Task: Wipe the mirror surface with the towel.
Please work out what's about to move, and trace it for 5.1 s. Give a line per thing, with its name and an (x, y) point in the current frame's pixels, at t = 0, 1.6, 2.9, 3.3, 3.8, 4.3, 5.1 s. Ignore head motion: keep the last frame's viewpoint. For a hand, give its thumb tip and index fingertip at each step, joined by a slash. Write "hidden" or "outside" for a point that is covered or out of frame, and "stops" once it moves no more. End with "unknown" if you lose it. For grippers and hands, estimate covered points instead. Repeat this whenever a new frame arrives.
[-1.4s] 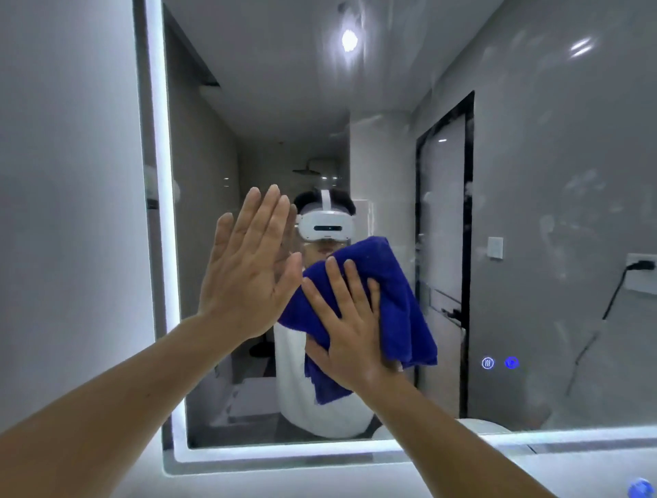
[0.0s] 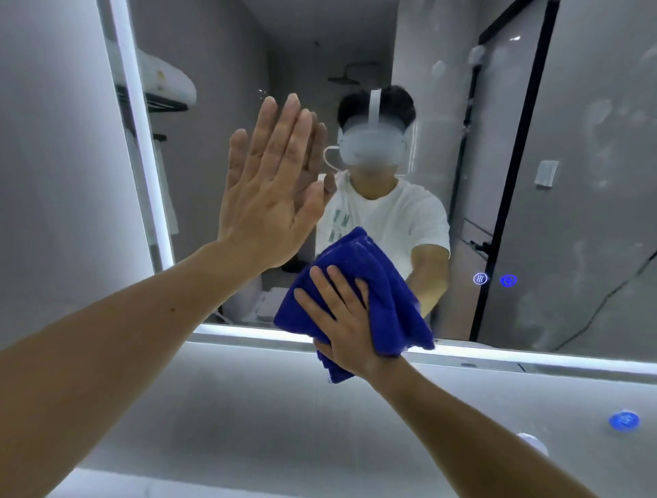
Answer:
blue towel: (355, 301) (382, 320) (370, 293) (402, 203) (401, 298) (464, 88) (480, 25)
left hand: (319, 175)/(301, 111) (247, 194)/(230, 138) (247, 185)/(228, 128) (305, 159)/(278, 101) (329, 145)/(311, 76) (339, 81)/(315, 4) (300, 13)/outside
right hand: (323, 323)/(309, 284) (362, 340)/(325, 318) (339, 308)/(314, 284) (351, 214)/(347, 169) (370, 321)/(342, 297) (391, 113)/(394, 45) (402, 42)/outside

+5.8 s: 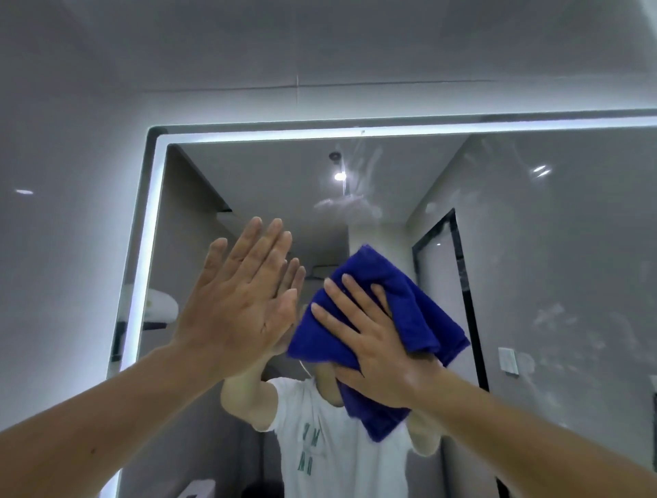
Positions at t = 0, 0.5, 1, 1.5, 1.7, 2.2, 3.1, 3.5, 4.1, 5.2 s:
blue towel: (377, 334) (404, 214) (367, 156) (372, 290) (393, 243) (363, 169) (403, 345) (389, 312) outside outside
left hand: (289, 288)/(283, 236) (298, 250)/(291, 199) (283, 210)/(275, 156) (310, 190)/(293, 133) (310, 198)/(296, 139) (286, 229)/(276, 186) (297, 269)/(289, 215) (311, 290)/(299, 239) (317, 407)/(303, 344) (356, 429)/(336, 361)
right hand: (330, 357)/(318, 305) (357, 204)/(365, 160) (320, 147)/(331, 107) (328, 311)/(311, 260) (350, 256)/(331, 214) (304, 160)/(324, 117) (360, 370)/(330, 325) (327, 316)/(337, 263) outside outside

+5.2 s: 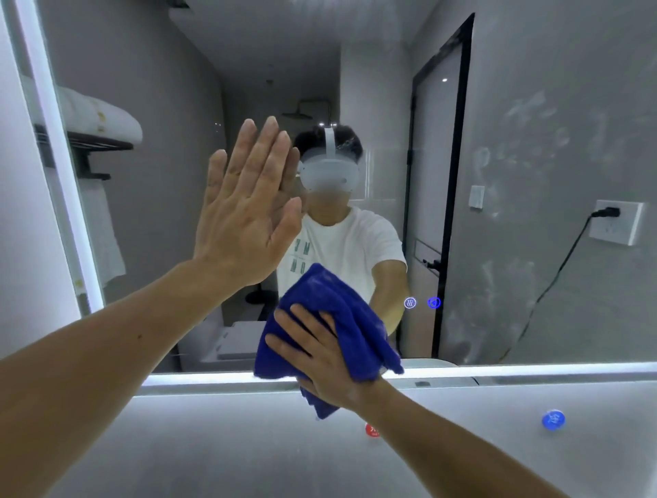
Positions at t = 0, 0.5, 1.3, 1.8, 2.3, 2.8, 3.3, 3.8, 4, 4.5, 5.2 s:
blue towel: (326, 336) (398, 366) (521, 324) (519, 295) (504, 193) (452, 211) (384, 64) (355, 219) (398, 121) outside (461, 45)
left hand: (294, 195)/(278, 134) (340, 207)/(323, 150) (417, 246)/(404, 195) (402, 240)/(385, 186) (376, 220)/(355, 166) (364, 192)/(351, 134) (300, 106)/(279, 37) (278, 122)/(257, 59) (267, 88)/(249, 13) outside outside
right hand: (301, 356)/(278, 326) (384, 385)/(351, 364) (476, 333)/(470, 297) (471, 298)/(470, 260) (448, 196)/(458, 151) (394, 208)/(413, 156) (321, 47)/outside (306, 233)/(294, 183) (334, 125)/(334, 63) outside (387, 11)/outside

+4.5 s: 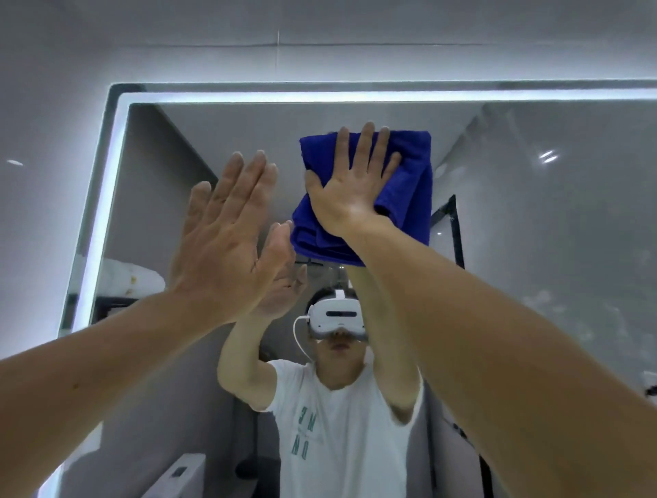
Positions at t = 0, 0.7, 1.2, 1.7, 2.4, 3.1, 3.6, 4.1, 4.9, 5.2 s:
blue towel: (364, 195) (460, 257) (396, 183) (406, 110) (435, 190) (424, 176) (481, 132) (518, 314) (525, 189) (546, 282)
left hand: (280, 223)/(267, 163) (324, 229)/(312, 161) (342, 197)/(332, 142) (348, 164)/(340, 106) (361, 154)/(346, 102) (363, 142)/(343, 85) (392, 143)/(371, 86) (417, 208)/(395, 149) (450, 240)/(432, 189) (498, 261)/(470, 203)
right hand: (311, 168)/(346, 127) (391, 232)/(428, 181) (329, 173)/(335, 127) (365, 67)/(390, 45) (373, 176)/(378, 133) (365, 176)/(366, 127) (426, 107)/(450, 68) (448, 301)/(467, 248) (473, 166)/(493, 126) (479, 275)/(491, 223)

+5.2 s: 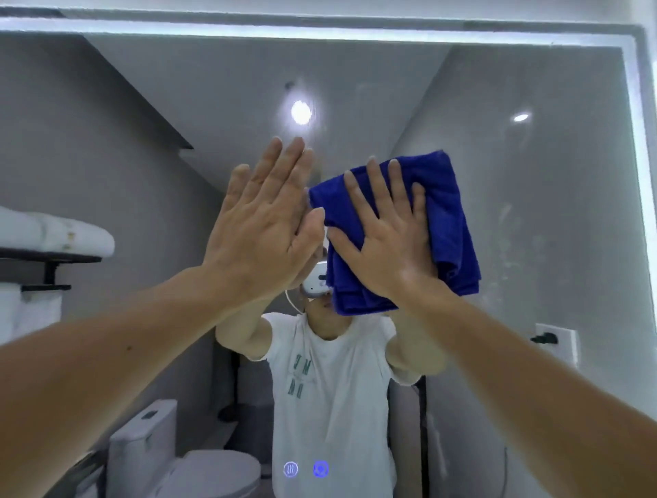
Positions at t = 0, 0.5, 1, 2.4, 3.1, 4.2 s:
blue towel: (397, 232) (413, 381) (427, 481) (435, 216) (403, 64) (441, 70)
left hand: (314, 205)/(303, 146) (324, 299)/(309, 248) (341, 337)/(321, 278) (332, 194)/(320, 145) (326, 107)/(313, 34) (368, 103)/(354, 35)
right hand: (333, 223)/(353, 172) (349, 380)/(362, 324) outside/(360, 444) (377, 213)/(375, 163) (334, 53)/outside (396, 37)/outside

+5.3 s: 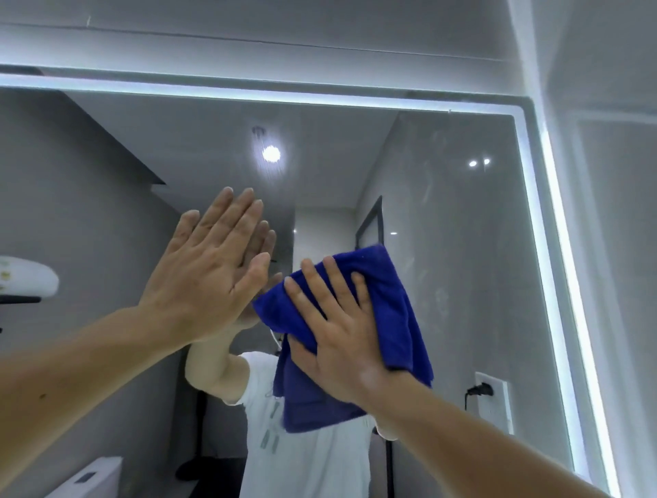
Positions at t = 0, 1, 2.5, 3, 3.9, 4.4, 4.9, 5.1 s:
blue towel: (347, 335) (327, 427) outside (401, 383) outside (427, 400) outside (411, 470)
left hand: (262, 253)/(254, 199) (219, 327)/(221, 270) (284, 422)/(279, 352) (300, 408)/(291, 341) (340, 412)/(331, 342) (330, 385)/(316, 315) (307, 362)/(300, 294) (305, 342)/(297, 277)
right hand: (291, 332)/(291, 281) (273, 424)/(285, 363) outside (356, 371)/(363, 319) outside (373, 385)/(392, 332) outside (364, 478)/(350, 422)

